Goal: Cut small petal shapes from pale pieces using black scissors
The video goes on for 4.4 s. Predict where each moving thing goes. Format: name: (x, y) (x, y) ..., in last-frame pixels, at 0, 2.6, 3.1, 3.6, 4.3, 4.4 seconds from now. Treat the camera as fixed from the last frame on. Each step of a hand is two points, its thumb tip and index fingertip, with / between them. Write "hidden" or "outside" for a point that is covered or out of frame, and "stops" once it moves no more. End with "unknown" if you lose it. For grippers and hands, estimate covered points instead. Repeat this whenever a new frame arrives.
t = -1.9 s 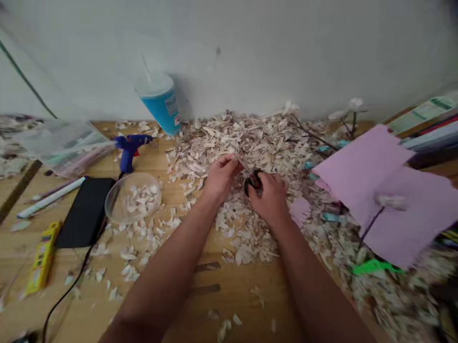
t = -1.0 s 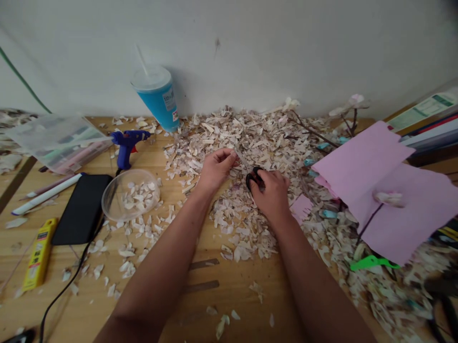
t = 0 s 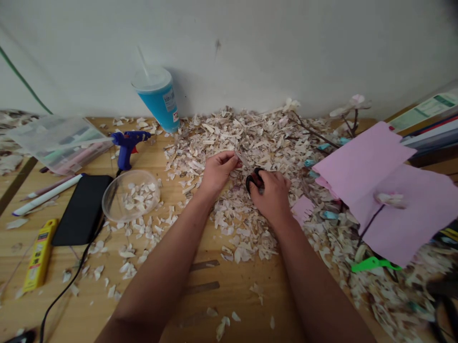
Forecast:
small black-handled scissors: (252, 177) (276, 159) (276, 158) (278, 158) (279, 152) (280, 153)
right hand: (252, 182)/(254, 177) (272, 170)/(273, 164) (273, 166)/(273, 162) (273, 164)/(272, 162) (276, 161)/(274, 163) (276, 161)/(275, 162)

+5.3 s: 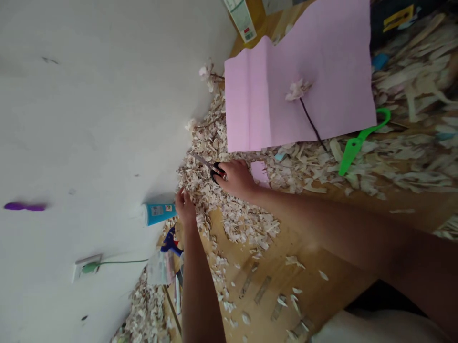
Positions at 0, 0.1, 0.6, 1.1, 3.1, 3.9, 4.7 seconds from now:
small black-handled scissors: (213, 168) (213, 168) (212, 169) (206, 169) (197, 196) (182, 171) (196, 182)
right hand: (215, 175)/(219, 175) (215, 175)/(219, 176) (215, 176)/(219, 176) (215, 180)/(213, 171) (197, 205)/(200, 199) (178, 180)/(184, 173) (195, 187)/(191, 174)

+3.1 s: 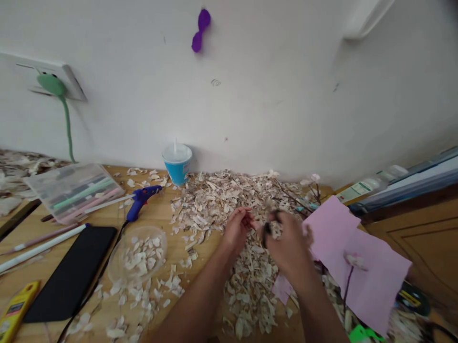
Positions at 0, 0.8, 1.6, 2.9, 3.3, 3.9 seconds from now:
small black-handled scissors: (270, 221) (270, 189) (236, 194) (272, 189) (301, 179) (241, 194)
left hand: (247, 211)/(249, 211) (247, 208)/(247, 207) (241, 210)/(243, 207) (266, 251)/(268, 259) (263, 244)/(266, 250) (265, 245)/(270, 252)
right hand: (261, 225)/(263, 223) (258, 188)/(261, 188) (231, 196)/(239, 185) (258, 189)/(258, 187) (295, 182)/(301, 165) (234, 198)/(241, 189)

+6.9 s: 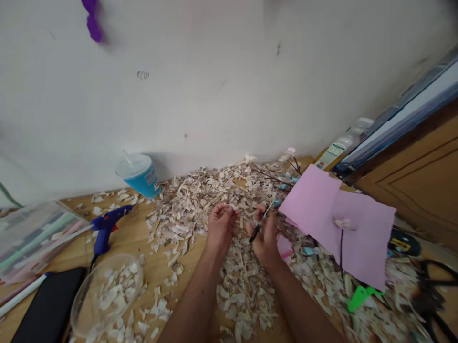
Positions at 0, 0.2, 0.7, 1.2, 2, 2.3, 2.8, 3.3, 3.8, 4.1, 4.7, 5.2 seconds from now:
small black-handled scissors: (256, 220) (254, 221) (242, 224) stops

